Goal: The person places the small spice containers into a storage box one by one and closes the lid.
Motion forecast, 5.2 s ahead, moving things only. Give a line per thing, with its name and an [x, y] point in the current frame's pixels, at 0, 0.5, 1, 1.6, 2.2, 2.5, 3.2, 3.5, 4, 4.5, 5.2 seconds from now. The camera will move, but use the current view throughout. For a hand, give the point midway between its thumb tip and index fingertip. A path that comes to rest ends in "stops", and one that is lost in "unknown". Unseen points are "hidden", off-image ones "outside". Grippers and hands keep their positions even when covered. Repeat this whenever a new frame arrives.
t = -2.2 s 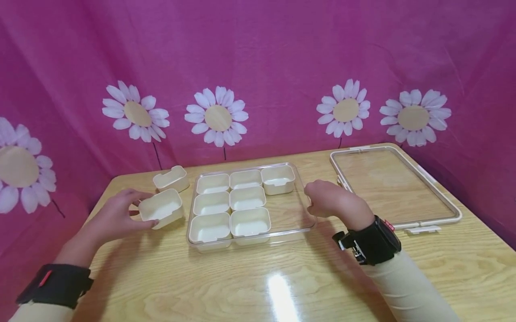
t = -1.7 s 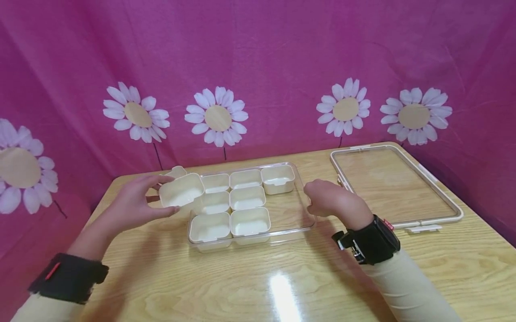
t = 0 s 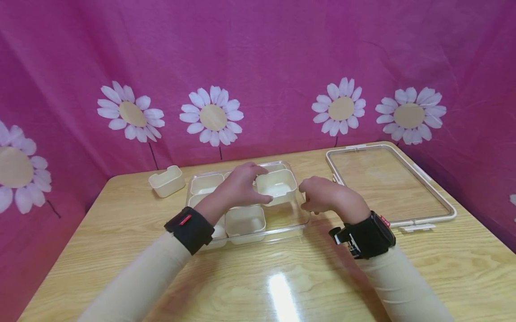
small cream spice container: [167, 182] [167, 182] [167, 182] [167, 182] [167, 182] [167, 182] [167, 182] [170, 182] [171, 184] [173, 186] [175, 192]
left hand: [273, 185] [274, 190] [273, 194] [270, 196] [269, 202] [267, 203] [223, 176] [168, 185] [174, 193] [189, 195] [189, 190]

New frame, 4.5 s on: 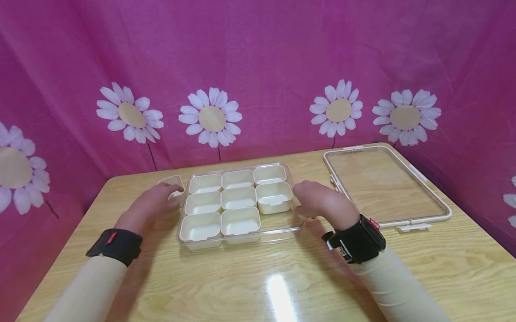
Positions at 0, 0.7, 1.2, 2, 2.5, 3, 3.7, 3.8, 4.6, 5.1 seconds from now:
small cream spice container: [173, 187] [174, 193] [169, 195] [165, 199] [168, 199] [167, 200] [156, 186] [159, 184] [211, 182] [241, 200]
clear plastic storage box: [239, 205] [239, 205] [239, 205] [239, 205] [239, 205] [239, 205] [239, 205] [239, 205] [227, 204] [217, 206]
left hand: [188, 196] [187, 190] [177, 204] [167, 202] [167, 207] [165, 209] [156, 195] [158, 193] [206, 195] [233, 209]
right hand: [303, 205] [303, 205] [303, 205] [302, 205] [300, 204] [302, 205] [301, 205] [301, 205] [288, 207] [283, 211]

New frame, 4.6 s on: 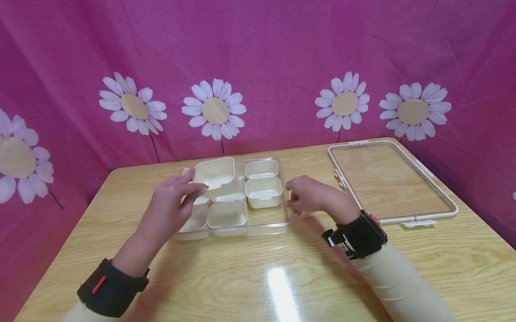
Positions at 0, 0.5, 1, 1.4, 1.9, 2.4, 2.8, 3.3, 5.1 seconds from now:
small cream spice container: [214, 176] [245, 194] [262, 202] [263, 210] [263, 213] [262, 214] [261, 214] [262, 214] [267, 185]
clear plastic storage box: [230, 199] [220, 200] [221, 200] [221, 200] [221, 200] [221, 200] [221, 200] [221, 200] [235, 174]
left hand: [209, 189] [237, 203] [254, 210] [256, 216] [256, 218] [250, 218] [251, 221] [251, 222] [260, 198]

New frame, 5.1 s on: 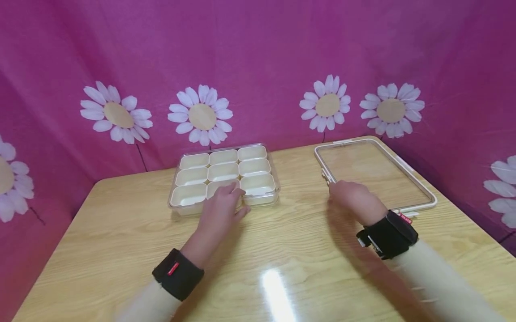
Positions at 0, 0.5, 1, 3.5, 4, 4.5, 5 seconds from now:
clear lid with white rim and latches: hidden [353, 190] [330, 205] [317, 230] [324, 228] [329, 222] [296, 187]
left hand: [251, 200] [279, 232] [288, 249] [265, 249] [272, 243] [275, 220] [227, 175]

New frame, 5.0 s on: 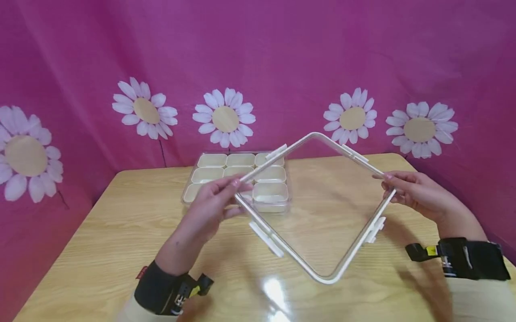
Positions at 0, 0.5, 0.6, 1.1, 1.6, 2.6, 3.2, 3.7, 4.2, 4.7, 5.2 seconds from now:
clear plastic storage box: [238, 182] [238, 182] [238, 182] [238, 182] [238, 182] [248, 186] [249, 186] [248, 186] [254, 195] stops
clear lid with white rim and latches: [317, 199] [250, 162] [246, 156] [242, 166] [246, 172] [250, 174] [250, 177] [249, 177] [254, 187] stops
left hand: [247, 179] [190, 146] [192, 149] [193, 177] [198, 185] [203, 187] [204, 189] [205, 191] [205, 207] [229, 205] [231, 206]
right hand: [376, 179] [314, 162] [307, 163] [296, 178] [297, 180] [302, 185] [302, 186] [301, 187] [310, 199] [309, 190] [307, 189]

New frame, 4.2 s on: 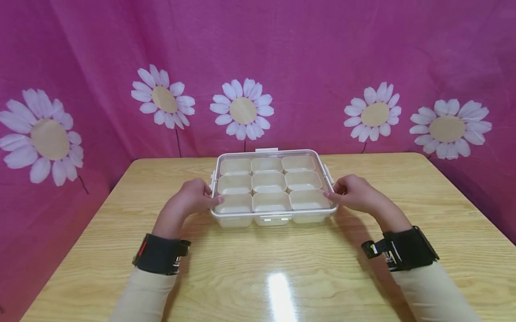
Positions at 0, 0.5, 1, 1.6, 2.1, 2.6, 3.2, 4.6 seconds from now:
left hand: [221, 200] [245, 199] [247, 200] [247, 200] [246, 200] [246, 200] [223, 178] [222, 186]
right hand: [329, 196] [328, 188] [326, 186] [325, 182] stops

